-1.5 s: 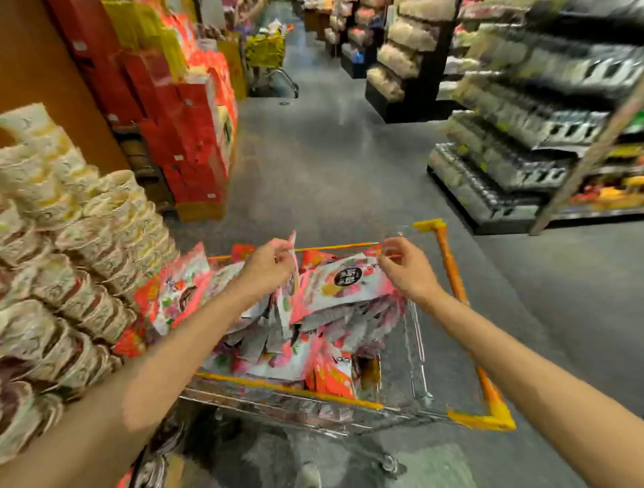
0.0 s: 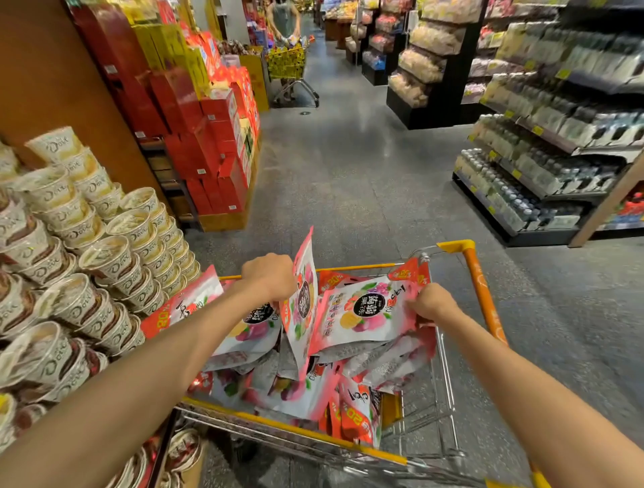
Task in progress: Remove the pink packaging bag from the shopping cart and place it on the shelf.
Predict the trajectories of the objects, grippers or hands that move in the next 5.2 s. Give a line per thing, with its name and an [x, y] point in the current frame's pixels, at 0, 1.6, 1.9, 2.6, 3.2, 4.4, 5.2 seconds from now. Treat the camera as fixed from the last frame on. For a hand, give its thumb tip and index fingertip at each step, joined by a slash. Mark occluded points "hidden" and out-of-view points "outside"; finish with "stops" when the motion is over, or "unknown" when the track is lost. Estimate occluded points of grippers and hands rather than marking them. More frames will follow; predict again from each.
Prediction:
pink and white jelly bag: [300, 302] outside outside outside outside outside outside
pink and white jelly bag: [364, 312] outside outside outside outside outside outside
right hand: [411, 303]/[418, 312] outside outside outside outside outside outside

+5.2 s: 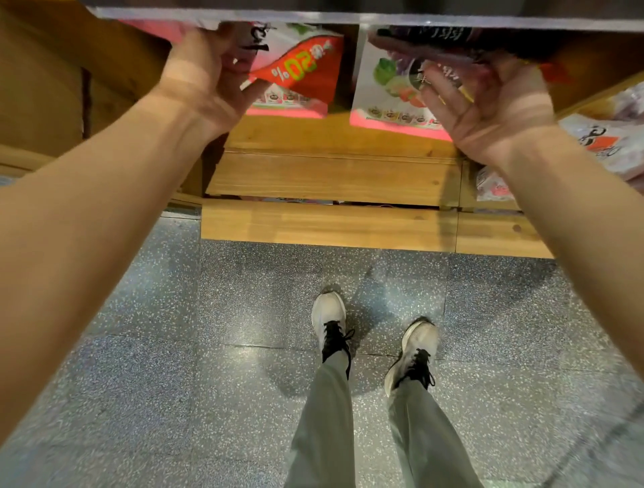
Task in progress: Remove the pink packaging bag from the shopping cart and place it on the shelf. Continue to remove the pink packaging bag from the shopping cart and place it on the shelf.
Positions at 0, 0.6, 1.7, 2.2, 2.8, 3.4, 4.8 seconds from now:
pink and white jelly bag: [277, 70] [278, 85] stops
pink and white jelly bag: [418, 83] [453, 87] stops
left hand: [248, 46]/[249, 40] [288, 90]/[284, 69] unknown
right hand: [486, 55]/[460, 50] [434, 105]/[452, 83] unknown

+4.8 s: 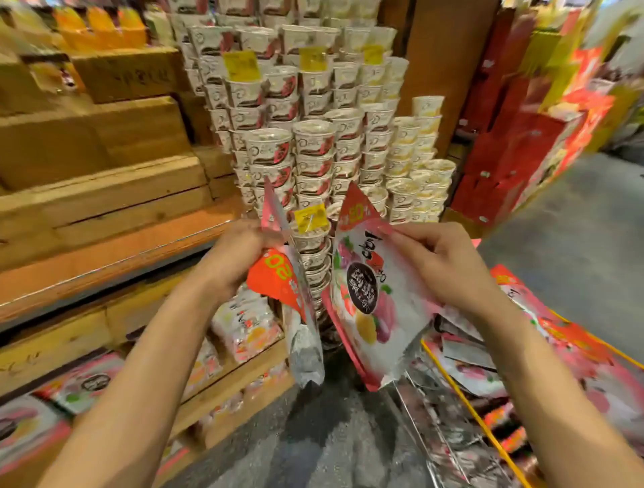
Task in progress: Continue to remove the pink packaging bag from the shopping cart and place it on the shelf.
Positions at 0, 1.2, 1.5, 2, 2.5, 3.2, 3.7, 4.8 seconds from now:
pink and white jelly bag: [290, 292] outside outside [4, 451] [17, 460] [12, 468] [8, 448] outside
pink and white jelly bag: [370, 292] [57, 393] [53, 401] [77, 418] [111, 422] [127, 411] [124, 407] [76, 402]
left hand: [287, 241]/[293, 240] outside outside [4, 455]/[9, 452] [11, 477]/[34, 469] [23, 464]/[49, 454] [22, 460]/[40, 452] [26, 439]/[26, 434]
right hand: [387, 233]/[375, 244] [85, 376]/[84, 380] [73, 388]/[68, 394] [99, 412]/[97, 407] [137, 422]/[138, 429] [140, 399]/[137, 417] [134, 396]/[148, 411] [97, 407]/[105, 394]

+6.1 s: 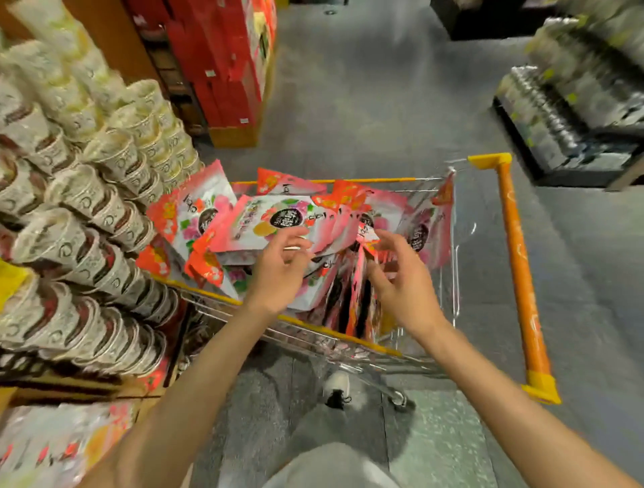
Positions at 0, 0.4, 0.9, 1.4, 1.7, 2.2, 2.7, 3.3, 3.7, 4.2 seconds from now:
pink and white jelly bag: [277, 221] [277, 221] [283, 213] [296, 191] [298, 206] [264, 230] outside outside outside outside
pink and white jelly bag: [337, 229] [337, 229] [344, 236] [327, 198] [352, 200] [345, 247] outside outside outside outside
left hand: [301, 251]/[310, 232] [352, 236]/[333, 228] [325, 216]/[317, 226] [268, 164]/[259, 181] [278, 162]/[283, 174] [158, 157]/[170, 179] outside unknown
right hand: [370, 261]/[374, 232] [357, 224]/[352, 228] [348, 230]/[348, 232] [323, 177]/[334, 182] [357, 172]/[372, 180] [334, 190]/[375, 204] outside outside outside outside

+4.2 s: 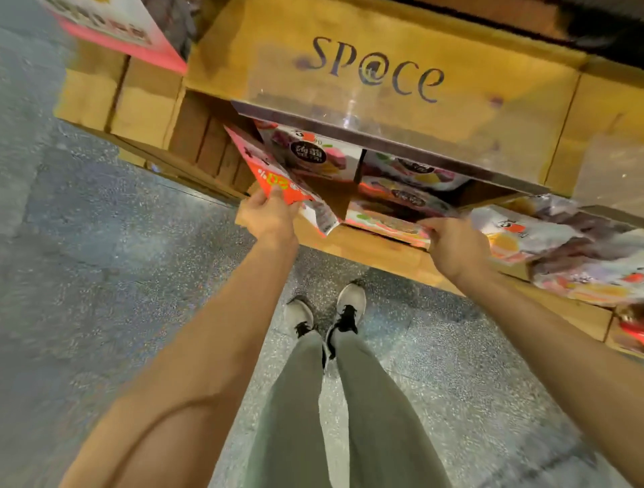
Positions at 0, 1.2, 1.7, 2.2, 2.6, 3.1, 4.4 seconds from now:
pink and white jelly bag: [282, 181] [299, 171] [304, 178] [299, 174] stops
left hand: [277, 190]/[279, 186] [303, 168]/[298, 159] [317, 166]/[322, 166] [347, 210]/[343, 193] outside unknown
right hand: [433, 230]/[415, 225] [415, 210]/[409, 207] [417, 214]/[409, 212] [428, 267]/[441, 251] outside unknown

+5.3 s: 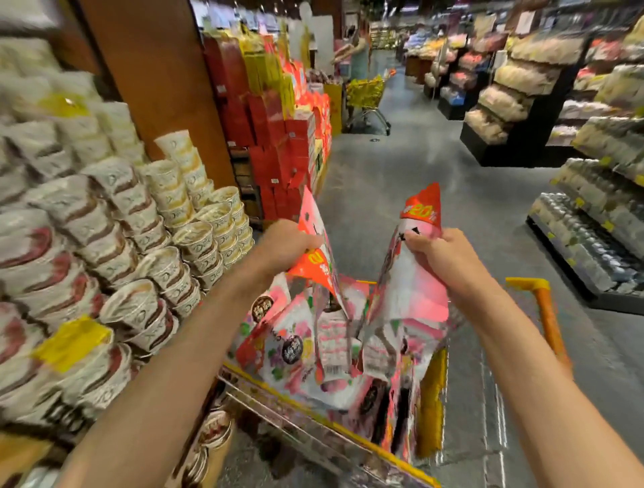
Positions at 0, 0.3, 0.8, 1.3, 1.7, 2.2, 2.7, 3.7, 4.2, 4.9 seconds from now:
pink and white jelly bag: [324, 292] [189, 466] outside hidden hidden hidden hidden hidden hidden hidden
pink and white jelly bag: [408, 287] [277, 469] hidden hidden hidden outside outside outside hidden hidden
pink and white jelly bag: [264, 305] [264, 305] [264, 305] [264, 305] [264, 305] [264, 305] [264, 305] [264, 305] [260, 303] [265, 319]
pink and white jelly bag: [290, 344] [290, 344] [290, 344] [290, 344] [290, 344] [290, 344] [290, 344] [290, 344] [290, 344] [281, 331]
left hand: [327, 245]/[317, 248] [162, 363]/[149, 377] unknown
right hand: [400, 239]/[406, 248] [290, 321]/[312, 343] outside outside outside outside outside [87, 460]/[86, 435] [288, 310]/[294, 306] [282, 320]/[281, 331]

